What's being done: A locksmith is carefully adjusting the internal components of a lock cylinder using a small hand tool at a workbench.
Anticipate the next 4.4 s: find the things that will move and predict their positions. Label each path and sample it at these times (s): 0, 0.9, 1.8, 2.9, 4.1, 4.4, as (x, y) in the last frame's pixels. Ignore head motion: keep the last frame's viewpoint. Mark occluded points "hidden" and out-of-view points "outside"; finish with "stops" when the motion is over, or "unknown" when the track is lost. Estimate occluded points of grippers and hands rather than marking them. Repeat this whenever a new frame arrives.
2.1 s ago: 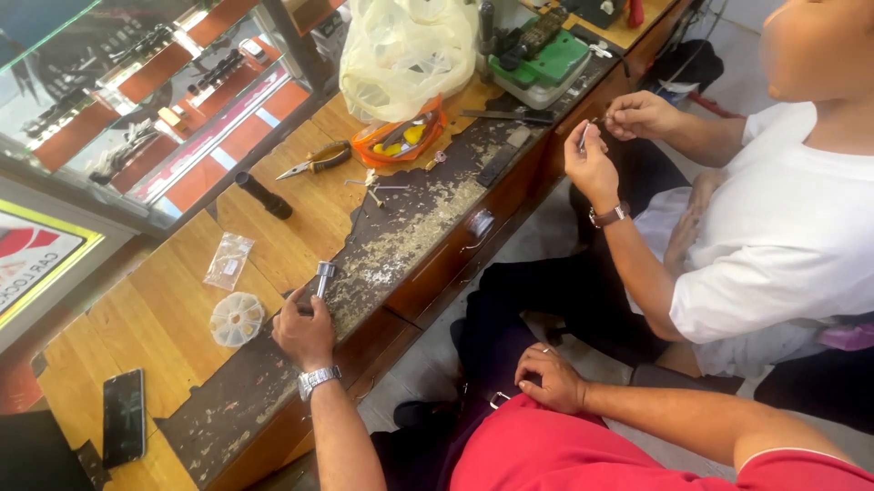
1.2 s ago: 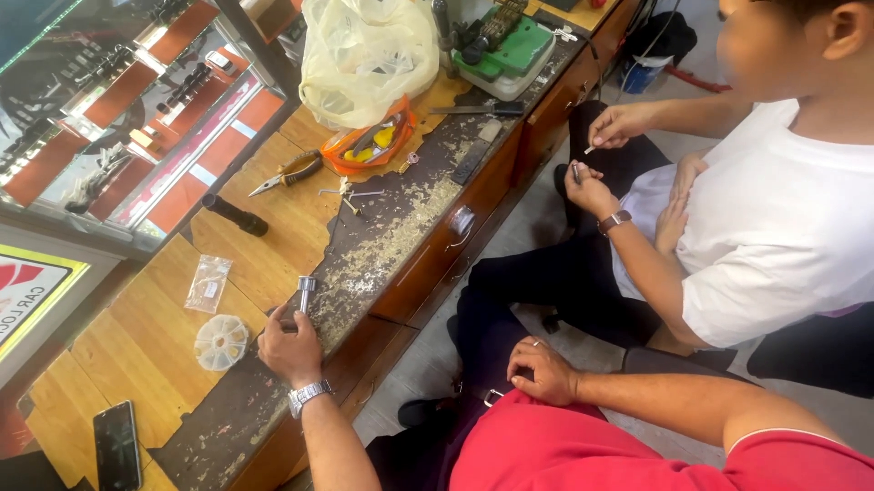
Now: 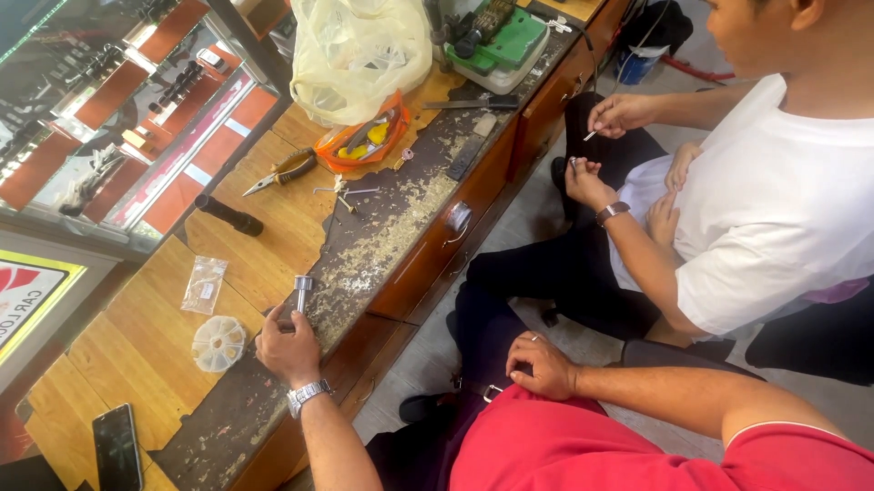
silver metal lock cylinder: (302, 291) (303, 290) (303, 290) (303, 288) (285, 296) (289, 309)

